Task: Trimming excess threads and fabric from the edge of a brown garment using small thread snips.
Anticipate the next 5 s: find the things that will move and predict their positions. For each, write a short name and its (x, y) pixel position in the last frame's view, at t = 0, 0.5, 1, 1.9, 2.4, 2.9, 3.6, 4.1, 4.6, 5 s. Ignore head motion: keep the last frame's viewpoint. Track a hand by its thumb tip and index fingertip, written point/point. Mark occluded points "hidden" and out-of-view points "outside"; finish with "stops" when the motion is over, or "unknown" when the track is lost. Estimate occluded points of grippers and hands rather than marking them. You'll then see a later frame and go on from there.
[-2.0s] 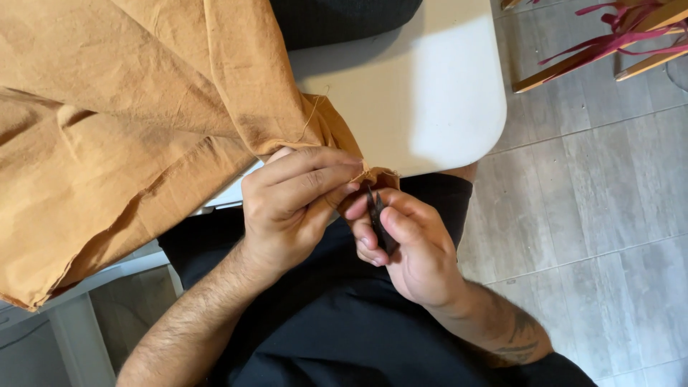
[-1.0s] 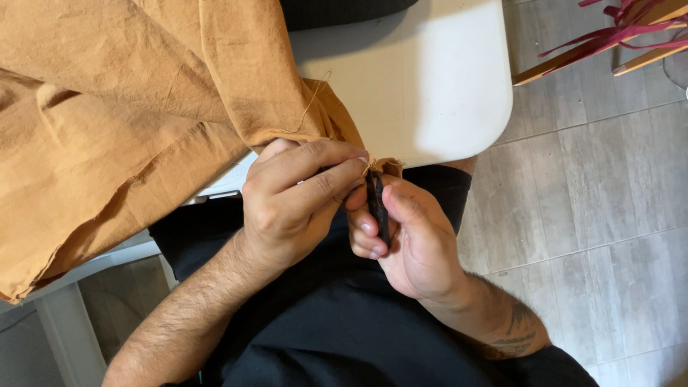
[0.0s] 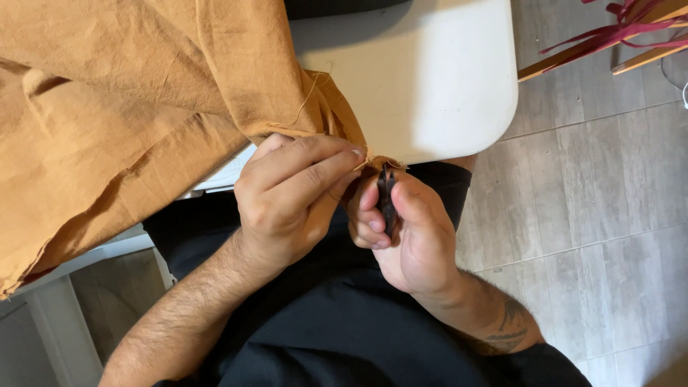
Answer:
black thread snips: (387, 200) (422, 176) (430, 206) (372, 199) (371, 197) (369, 200) (368, 200) (369, 198) (369, 200) (379, 210)
left hand: (354, 163)/(359, 158) (365, 158)/(364, 158) (359, 151)/(359, 154) (357, 154)/(357, 157) (359, 154)/(358, 157) (355, 162)/(356, 162) (349, 152)/(354, 153) (355, 158)/(357, 156) (358, 169)/(360, 167) (359, 176)/(358, 171)
right hand: (398, 184)/(366, 206) (384, 158)/(382, 169) (463, 204)/(394, 190) (384, 176)/(356, 202) (381, 176)/(355, 202) (384, 179)/(358, 206) (378, 183)/(351, 202) (380, 177)/(364, 214) (378, 174)/(367, 203) (375, 173)/(357, 201)

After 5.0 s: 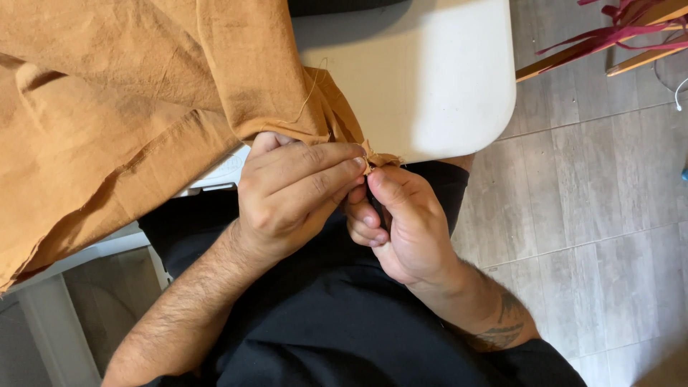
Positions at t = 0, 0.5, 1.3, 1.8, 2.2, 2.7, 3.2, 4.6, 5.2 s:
brown garment: (154, 96) (149, 94) (153, 94) (149, 95) (140, 103) (138, 106) (142, 109) (155, 91) (151, 82)
black thread snips: (380, 209) (422, 183) (412, 175) (411, 178) (403, 176) (409, 170) (409, 165) (418, 159) (415, 133)
left hand: (360, 174)/(359, 169) (348, 157)/(347, 158) (354, 148)/(350, 154) (363, 148)/(360, 153) (364, 148)/(364, 155) (370, 147)/(362, 156) (373, 146)/(366, 155) (364, 145)/(367, 153) (355, 182)/(351, 190)
right hand: (376, 172)/(357, 200) (408, 215)/(399, 169) (384, 171)/(388, 150) (382, 178)/(403, 160) (375, 170)/(407, 160) (384, 157)/(407, 154) (387, 149)/(407, 150) (387, 160)/(393, 163) (381, 156)/(387, 134)

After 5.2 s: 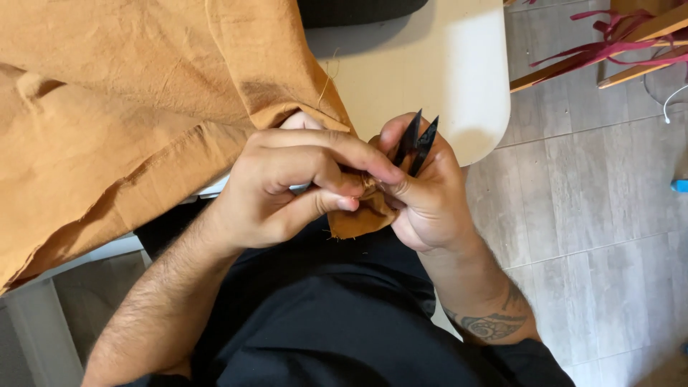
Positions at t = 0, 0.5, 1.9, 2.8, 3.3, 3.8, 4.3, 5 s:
brown garment: (156, 97) (155, 94) (173, 113) (174, 118) (173, 112) (168, 110) stops
black thread snips: (414, 147) (403, 145) (398, 157) (411, 159) (407, 155) (418, 156) (416, 146) (413, 140)
left hand: (356, 198)/(351, 204) (358, 195)/(356, 191) (368, 140)/(357, 148) (372, 137)/(356, 146) (373, 134)/(362, 141) (365, 127)/(350, 143) (370, 126)/(350, 139) (376, 128)/(352, 139)
right hand: (381, 169)/(386, 148) (374, 160)/(377, 154) (366, 156)/(383, 147) (375, 147)/(400, 158) (374, 159)/(380, 164) (381, 158)/(388, 164) (381, 139)/(394, 156) (374, 138)/(399, 149)

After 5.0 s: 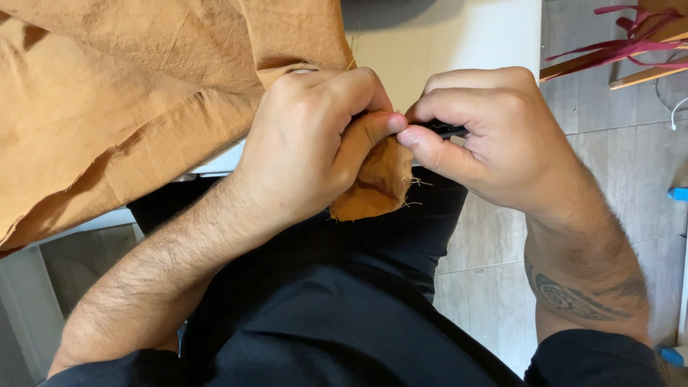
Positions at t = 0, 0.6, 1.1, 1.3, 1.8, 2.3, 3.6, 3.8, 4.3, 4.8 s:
brown garment: (167, 75) (165, 72) (163, 70) (155, 71) (151, 63) (110, 58) (30, 48) (59, 41) (51, 45) (39, 50)
black thread snips: (441, 129) (450, 125) (437, 131) (439, 134) (451, 177) (424, 171) (386, 197) (447, 157) (484, 146) (454, 248)
left hand: (403, 112)/(375, 123) (395, 108)/(374, 122) (386, 105)/(368, 122) (388, 113)/(376, 120) (368, 177)/(356, 178) (253, 90)/(285, 51) (211, 158)/(269, 162) (155, 119)/(190, 113) (217, 112)/(151, 48) (317, 142)/(292, 44)
right hand: (398, 124)/(423, 138) (408, 116)/(405, 133) (396, 134)/(404, 146) (403, 136)/(408, 145) (394, 169)/(419, 141) (378, 172)/(392, 134) (334, 173)/(343, 171) (409, 132)/(411, 131) (433, 115)/(448, 113) (397, 246)/(428, 201)

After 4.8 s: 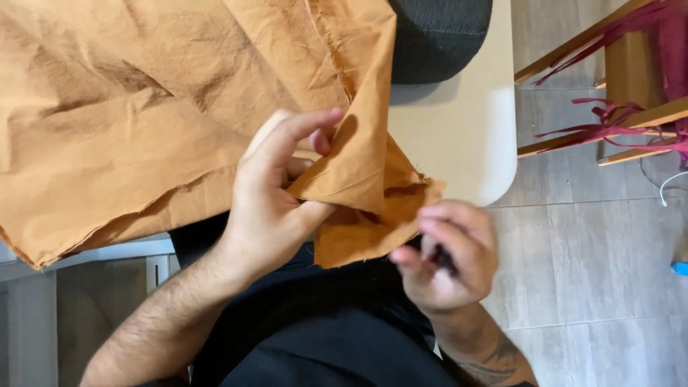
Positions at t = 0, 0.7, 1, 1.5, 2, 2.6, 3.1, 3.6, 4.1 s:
brown garment: (196, 110) (211, 121) (211, 125) (222, 131) (224, 134) (227, 136) (227, 138) (229, 140) (233, 139)
black thread snips: (443, 258) (417, 243) (408, 249) (408, 227) (406, 222) (403, 223) (402, 247) (384, 257) (405, 223)
left hand: (347, 176)/(339, 114) (400, 219)/(388, 137) (357, 187)/(392, 158) (374, 183)/(400, 157) (376, 186)/(403, 158) (376, 186)/(406, 162) (385, 186)/(403, 157) (383, 165)/(395, 157) (382, 169)/(394, 159)
right hand: (400, 255)/(424, 224) (388, 225)/(398, 227) (373, 227)/(375, 224) (391, 225)/(383, 209) (385, 218)/(388, 214) (380, 219)/(385, 212) (358, 269)/(391, 214) (360, 230)/(372, 236) (381, 214)/(383, 211)

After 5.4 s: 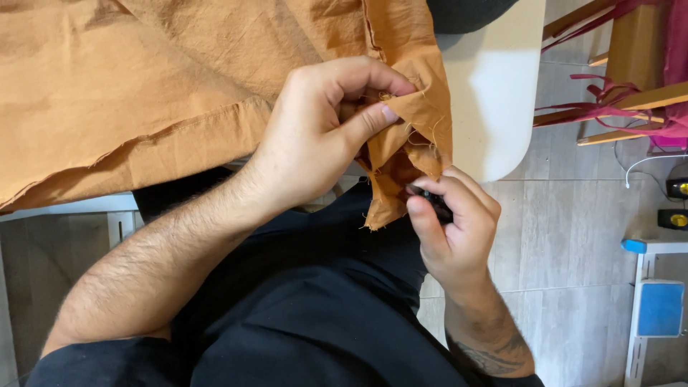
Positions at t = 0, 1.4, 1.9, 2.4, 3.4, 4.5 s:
brown garment: (215, 77) (153, 31) outside outside (52, 22) (136, 122)
black thread snips: (432, 203) (470, 190) (513, 139) (594, 45) (367, 249) (307, 273)
left hand: (401, 106)/(412, 91) (170, 72)/outside unknown
right hand: (414, 198)/(414, 187) (447, 193)/(432, 155) (630, 57)/(590, 48) (557, 68)/(536, 50) (343, 261)/(345, 249) (280, 285)/(281, 265)

